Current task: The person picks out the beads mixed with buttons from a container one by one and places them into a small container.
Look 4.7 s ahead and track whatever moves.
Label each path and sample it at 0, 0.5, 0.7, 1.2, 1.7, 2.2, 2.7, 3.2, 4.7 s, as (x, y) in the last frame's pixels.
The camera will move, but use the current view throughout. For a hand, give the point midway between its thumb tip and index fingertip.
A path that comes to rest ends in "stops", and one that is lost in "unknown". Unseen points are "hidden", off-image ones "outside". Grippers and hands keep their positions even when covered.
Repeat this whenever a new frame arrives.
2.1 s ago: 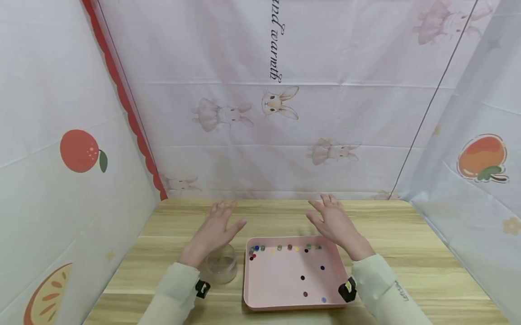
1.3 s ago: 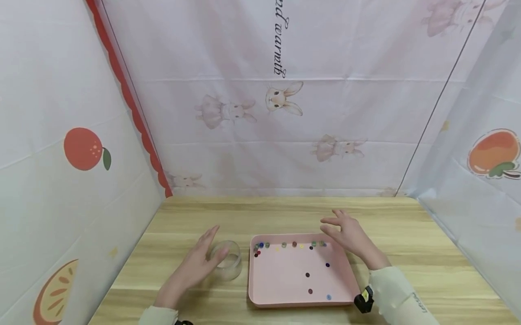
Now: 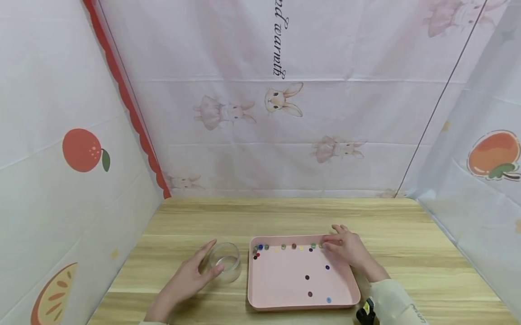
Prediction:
clear light-green glass bead: (321, 246) (321, 246) (321, 246) (322, 245) (321, 245) (317, 238) (300, 230) (281, 226) (233, 251)
right hand: (319, 243) (320, 246) (319, 245) (319, 246) (318, 245) (314, 237) (296, 229) (277, 226) (229, 250)

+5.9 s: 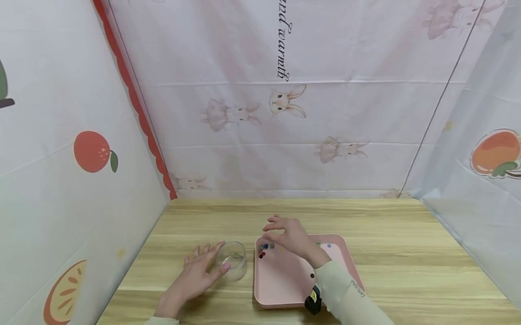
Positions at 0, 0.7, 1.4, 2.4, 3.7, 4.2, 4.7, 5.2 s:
right hand: (260, 233) (291, 232) (312, 238) (316, 244) (311, 244) (311, 243) (313, 244) (314, 235)

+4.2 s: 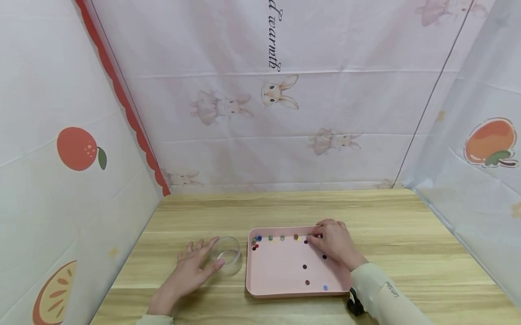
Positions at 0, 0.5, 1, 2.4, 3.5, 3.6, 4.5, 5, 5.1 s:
green glass bead: (311, 236) (312, 236) (311, 228) (268, 222) (238, 239) (237, 241) (232, 247) hidden hidden
right hand: (305, 237) (307, 237) (308, 229) (265, 223) (234, 240) (233, 241) (229, 246) (259, 228) (265, 227)

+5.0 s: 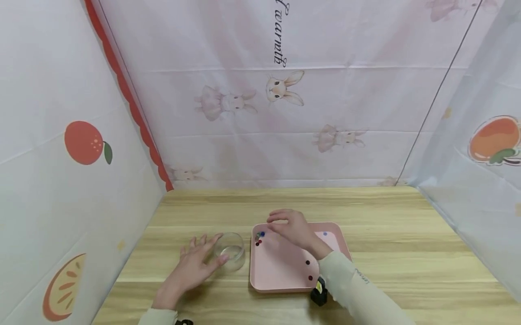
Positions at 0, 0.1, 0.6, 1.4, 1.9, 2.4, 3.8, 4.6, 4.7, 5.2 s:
red glass bead: (299, 233) (299, 233) (299, 233) (299, 233) (299, 233) (300, 233) (300, 233) (292, 221) (290, 220) (278, 221)
right hand: (263, 224) (269, 223) (287, 224) (298, 231) (297, 233) (296, 233) (297, 234) (288, 222) (287, 222) (274, 222)

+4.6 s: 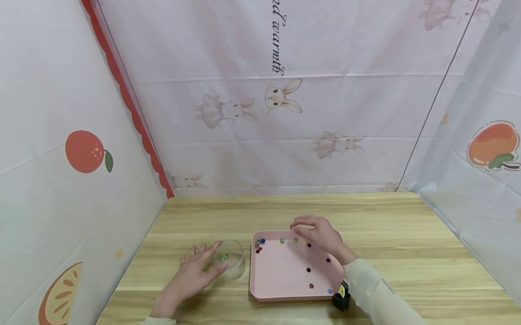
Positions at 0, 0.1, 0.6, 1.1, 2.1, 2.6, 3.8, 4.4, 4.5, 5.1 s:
red glass bead: (291, 227) (290, 226) (278, 227) (262, 230) (240, 239) (235, 243) (232, 249) (228, 262) (228, 262) hidden
right hand: (288, 228) (287, 228) (274, 228) (260, 231) (238, 238) (232, 243) (229, 248) (261, 227) (269, 224) (291, 231)

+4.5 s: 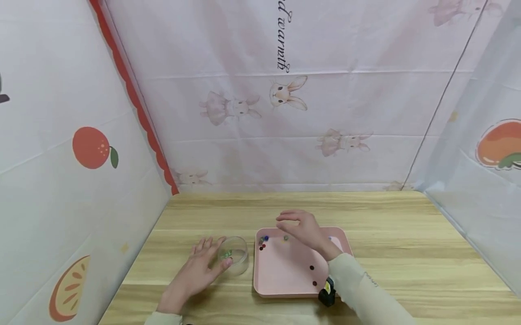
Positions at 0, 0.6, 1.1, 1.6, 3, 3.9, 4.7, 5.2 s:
pale clear glass bead: (299, 238) (299, 238) (299, 238) (299, 238) (291, 238) (293, 237) (294, 232) (288, 228)
right hand: (273, 222) (294, 229) (297, 235) (297, 238) (290, 240) (289, 239) (290, 233) (285, 228)

